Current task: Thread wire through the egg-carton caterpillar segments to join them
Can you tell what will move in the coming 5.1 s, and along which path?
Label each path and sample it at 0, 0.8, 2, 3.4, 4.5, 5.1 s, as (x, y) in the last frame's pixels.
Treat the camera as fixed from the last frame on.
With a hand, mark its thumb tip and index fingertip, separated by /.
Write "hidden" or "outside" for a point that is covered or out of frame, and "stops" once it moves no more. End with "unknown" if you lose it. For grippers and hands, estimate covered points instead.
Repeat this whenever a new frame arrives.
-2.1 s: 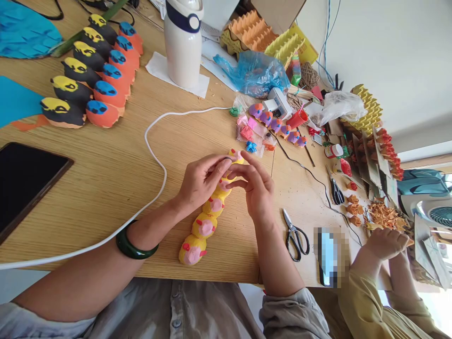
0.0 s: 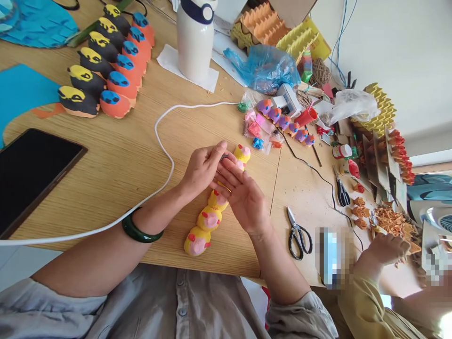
small lump of black clay: hidden (239, 159) (232, 146) (244, 164) hidden (237, 151)
left hand: (232, 138)/(235, 164) (242, 156)/(243, 157) (230, 152)/(240, 146) (241, 165)/(248, 161) (238, 165)/(254, 156) (234, 156)/(245, 146)
right hand: (246, 166)/(224, 161) (240, 163)/(243, 157) (249, 176)/(260, 146) (248, 183)/(259, 157) (249, 182)/(246, 163) (257, 178)/(255, 158)

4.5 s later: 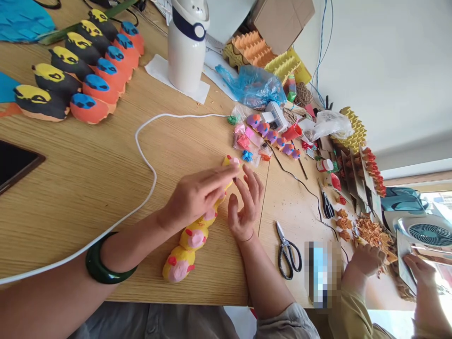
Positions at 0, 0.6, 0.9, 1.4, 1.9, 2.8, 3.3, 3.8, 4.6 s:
small lump of black clay: hidden (225, 165) (224, 165) (223, 165) (222, 164) hidden hidden (216, 155) (230, 173)
left hand: (225, 180)/(242, 171) (221, 171)/(233, 160) (226, 184)/(246, 174) (232, 195)/(252, 190) (222, 170)/(229, 156) (232, 175)/(219, 175) (226, 175)/(234, 167) (217, 165)/(226, 154) (230, 177)/(236, 165)
right hand: (237, 196)/(233, 178) (245, 193)/(243, 172) (240, 196)/(227, 196) (229, 195)/(223, 191) (269, 189)/(258, 171) (286, 180)/(254, 163) (278, 181)/(239, 167) (273, 180)/(237, 167) (268, 181)/(242, 169)

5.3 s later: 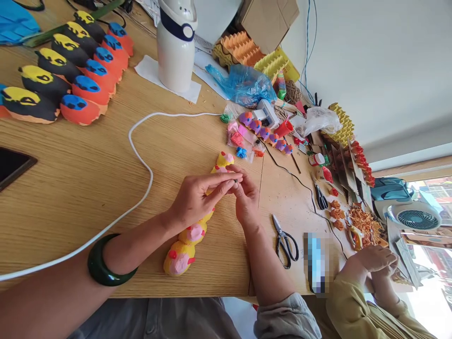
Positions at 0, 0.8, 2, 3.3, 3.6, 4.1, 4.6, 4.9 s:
small lump of black clay: (236, 181) hidden hidden (192, 172) (193, 184) (193, 170) (237, 185) (246, 184)
left hand: (235, 180)/(241, 173) (228, 167)/(255, 178) (237, 162)/(264, 178) (193, 173)/(200, 172) (193, 183)/(199, 182) (196, 167)/(198, 166) (247, 182)/(241, 173) (240, 181)/(238, 180)
right hand: (232, 180)/(231, 167) (219, 201)/(219, 168) (228, 218)/(221, 179) (246, 192)/(232, 181) (247, 190)/(232, 181) (252, 188)/(235, 181) (235, 193)/(237, 176) (244, 188)/(241, 181)

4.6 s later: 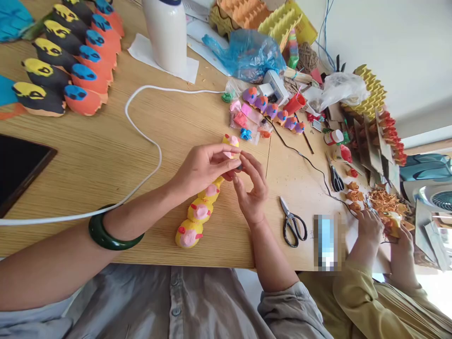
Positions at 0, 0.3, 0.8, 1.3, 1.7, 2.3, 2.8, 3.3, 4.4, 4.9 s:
small lump of black clay: (239, 167) (249, 166) (251, 181) (250, 197) (239, 177) (222, 164) (223, 167) (223, 168) (213, 160) (209, 158)
left hand: (248, 163)/(243, 155) (241, 163)/(241, 162) (223, 176)/(228, 177) (216, 162)/(225, 162) (219, 167)/(231, 158) (220, 165)/(230, 153) (220, 167)/(228, 159) (219, 168)/(226, 164) (218, 162)/(216, 165) (216, 160)/(214, 161)
right hand: (238, 176)/(239, 158) (248, 170)/(244, 163) (251, 184)/(247, 180) (251, 198)/(247, 196) (241, 173)/(239, 177) (223, 160)/(222, 167) (224, 162)/(222, 172) (230, 161)/(224, 177) (226, 168)/(233, 175) unknown

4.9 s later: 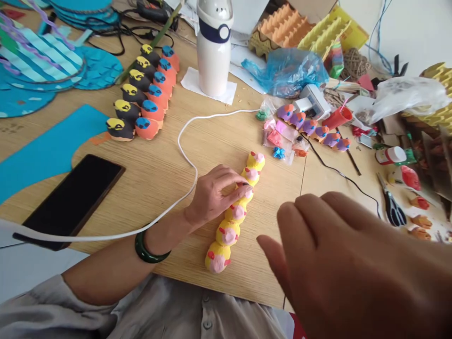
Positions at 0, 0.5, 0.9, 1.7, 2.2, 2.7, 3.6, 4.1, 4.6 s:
small lump of black clay: (242, 184) (245, 181) (250, 184) (254, 189) (254, 191) (254, 192) (252, 194) (253, 194) (260, 189)
left hand: (249, 186)/(247, 187) (248, 185)/(253, 179) (250, 188)/(256, 176) (250, 190)/(257, 188) (250, 192)/(257, 190) (250, 192)/(255, 191) (251, 194)/(258, 192) (250, 192)/(255, 193) (245, 178)/(251, 164)

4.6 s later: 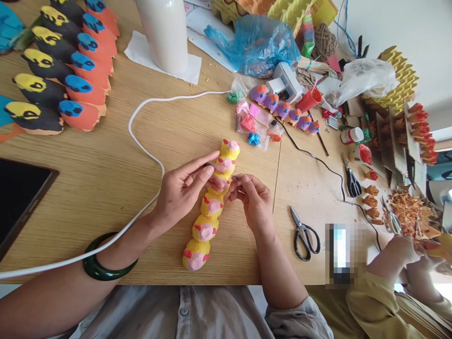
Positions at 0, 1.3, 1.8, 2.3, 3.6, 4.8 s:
left hand: (216, 168)/(223, 152) (207, 159)/(216, 164) (222, 179)/(232, 173) (223, 186)/(234, 186) (218, 171)/(208, 198) (223, 180)/(218, 201)
right hand: (242, 175)/(232, 181) (237, 179)/(232, 179) (237, 179)/(229, 185) (233, 183)/(226, 191) (234, 180)/(223, 184) (224, 189)/(224, 188)

